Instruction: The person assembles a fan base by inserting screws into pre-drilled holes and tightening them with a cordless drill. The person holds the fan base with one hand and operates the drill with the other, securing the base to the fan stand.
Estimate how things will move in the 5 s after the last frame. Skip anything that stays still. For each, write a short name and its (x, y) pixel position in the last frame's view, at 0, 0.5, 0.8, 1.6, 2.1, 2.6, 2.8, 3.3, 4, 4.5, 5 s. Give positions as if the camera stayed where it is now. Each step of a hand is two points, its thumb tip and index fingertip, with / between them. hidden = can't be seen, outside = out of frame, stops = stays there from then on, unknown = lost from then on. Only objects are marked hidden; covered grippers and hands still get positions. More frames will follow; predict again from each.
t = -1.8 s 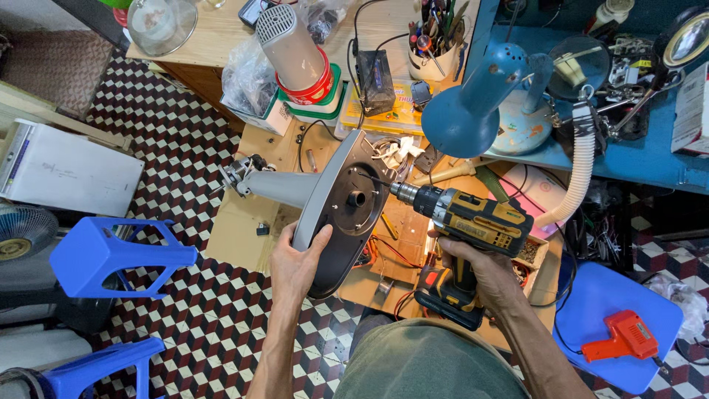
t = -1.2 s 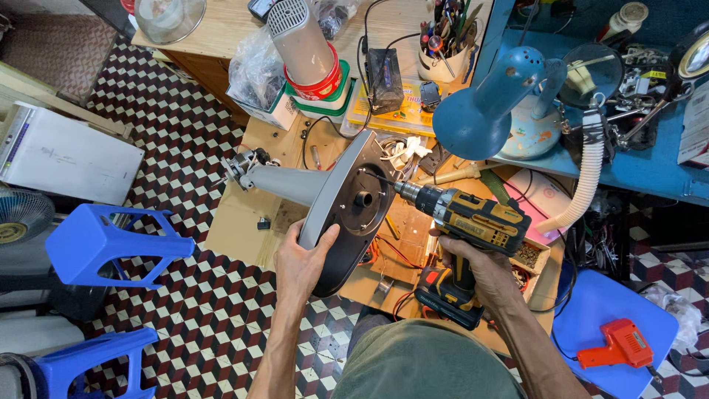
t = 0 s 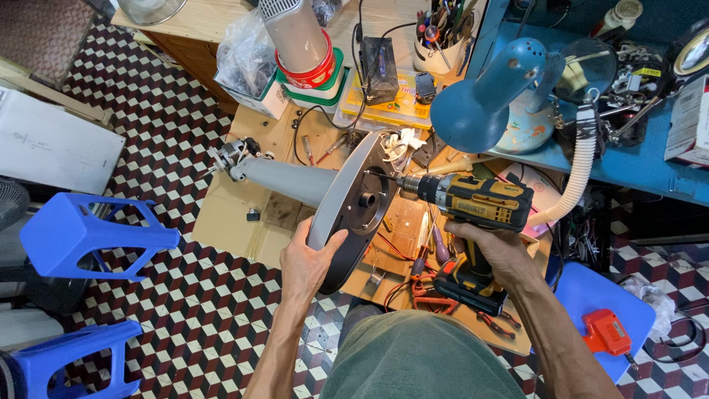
left hand: (344, 234)/(322, 220) (346, 233)/(323, 217) (345, 234)/(324, 219) (345, 232)/(325, 217) (342, 219)/(321, 210) (341, 212)/(321, 203) (341, 211)/(320, 204) (342, 212)/(321, 203) (347, 220)/(327, 207) stops
right hand: (452, 227)/(451, 228) (451, 226)/(450, 224) (449, 228)/(450, 222) (451, 228)/(453, 210) (443, 269)/(443, 257) (439, 266)/(440, 257) (439, 264)/(436, 251) (438, 262)/(436, 253) (438, 251)/(438, 241) (436, 247)/(434, 232) (442, 246)/(442, 230)

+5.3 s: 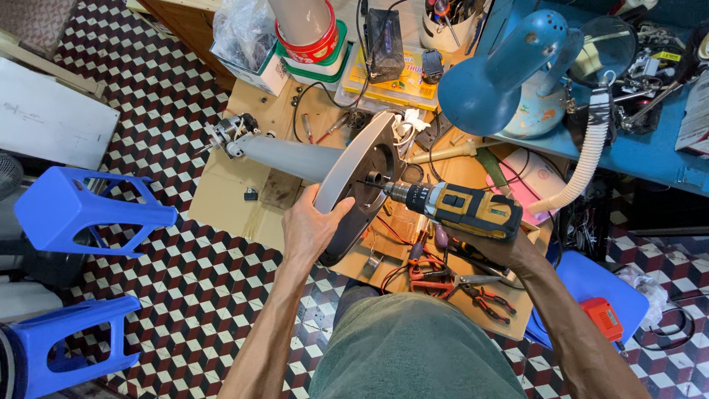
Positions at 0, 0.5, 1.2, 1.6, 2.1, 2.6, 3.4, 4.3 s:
left hand: (351, 201)/(330, 187) (352, 203)/(331, 188) (359, 208)/(337, 191) (355, 221)/(339, 199) (336, 215)/(324, 192) (314, 197)/(297, 176) (317, 193)/(301, 173) (322, 192)/(304, 172)
right hand: (448, 233)/(446, 222) (458, 233)/(452, 197) (471, 248)/(471, 242) (438, 267)/(434, 264) (441, 281)/(437, 270) (445, 265)/(440, 251) (440, 256)/(439, 241) (438, 255)/(440, 239)

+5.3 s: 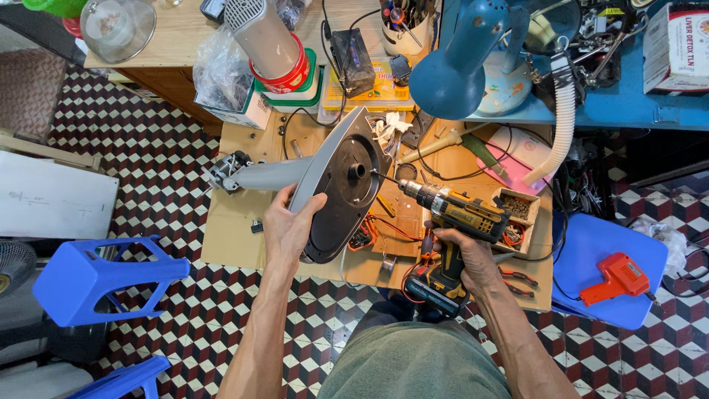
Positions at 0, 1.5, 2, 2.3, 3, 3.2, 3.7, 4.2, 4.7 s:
left hand: (322, 197)/(304, 183) (388, 207)/(391, 201) (412, 191)/(419, 188) (412, 205)/(416, 198) (412, 231)/(403, 222) (413, 232)/(405, 223) (412, 228)/(414, 224) (405, 216)/(401, 210) (401, 210)/(393, 202)
right hand: (439, 234)/(437, 218) (488, 289)/(488, 271) (499, 288)/(491, 272) (508, 272)/(505, 263) (519, 277)/(508, 263) (519, 279)/(510, 264) (512, 277)/(509, 260) (485, 252)/(477, 241) (468, 238)/(462, 231)

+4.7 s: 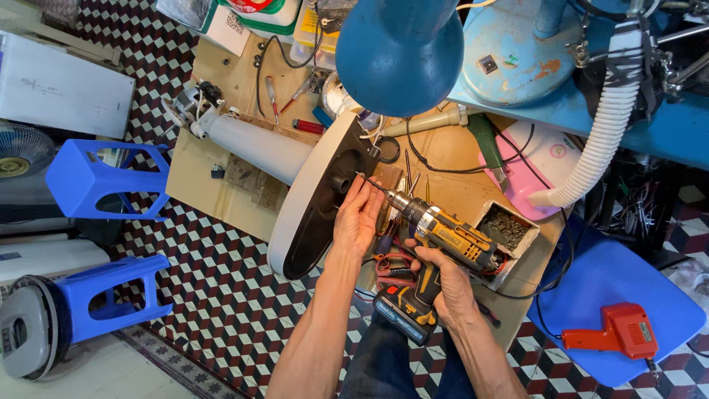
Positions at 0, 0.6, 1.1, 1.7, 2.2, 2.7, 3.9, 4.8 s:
left hand: (365, 189)/(364, 175) (370, 193)/(367, 182) (335, 185)/(317, 147) (332, 186)/(319, 147) (332, 187)/(318, 150) (332, 187)/(317, 150) (359, 224)/(359, 211) (358, 227)/(358, 214)
right hand: (420, 251)/(419, 237) (419, 247)/(415, 234) (433, 230)/(432, 223) (431, 224)/(430, 220) (429, 225)/(427, 223) (426, 230)/(421, 226) (401, 286)/(399, 271) (399, 289)/(397, 274)

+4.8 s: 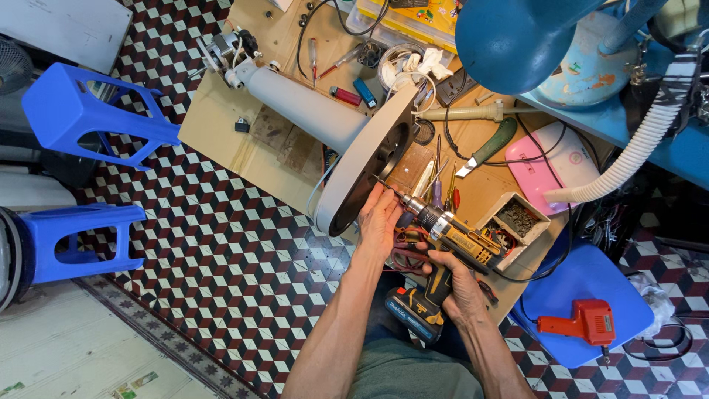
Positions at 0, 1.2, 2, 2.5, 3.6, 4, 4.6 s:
left hand: (388, 192)/(383, 182) (396, 193)/(383, 182) (396, 192)/(384, 181) (350, 213)/(317, 194) (350, 216)/(330, 202) stops
right hand: (432, 253)/(427, 240) (433, 254)/(425, 242) (432, 256)/(426, 242) (437, 248)/(430, 238) (438, 239)/(433, 241) (434, 243)/(427, 239) (440, 253)/(435, 242)

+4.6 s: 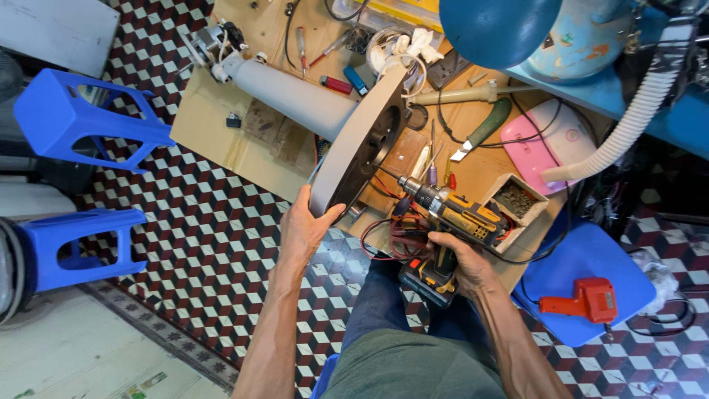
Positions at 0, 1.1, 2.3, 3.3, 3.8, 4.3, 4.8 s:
screwdriver with dark blue and orange handle: (403, 205) (431, 183) (499, 163) stops
left hand: (343, 203)/(318, 192) (433, 228)/(421, 207) (373, 256)/(373, 242) (294, 71)/(311, 88) (236, 63)/(264, 69) (215, 21)/(261, 39) (232, 36)/(264, 46)
right hand: (433, 237)/(428, 227) (512, 308)/(515, 290) (492, 275)/(497, 251) (452, 262)/(463, 247) (436, 257)/(449, 240) (400, 259)/(414, 245) (396, 203)/(398, 203)

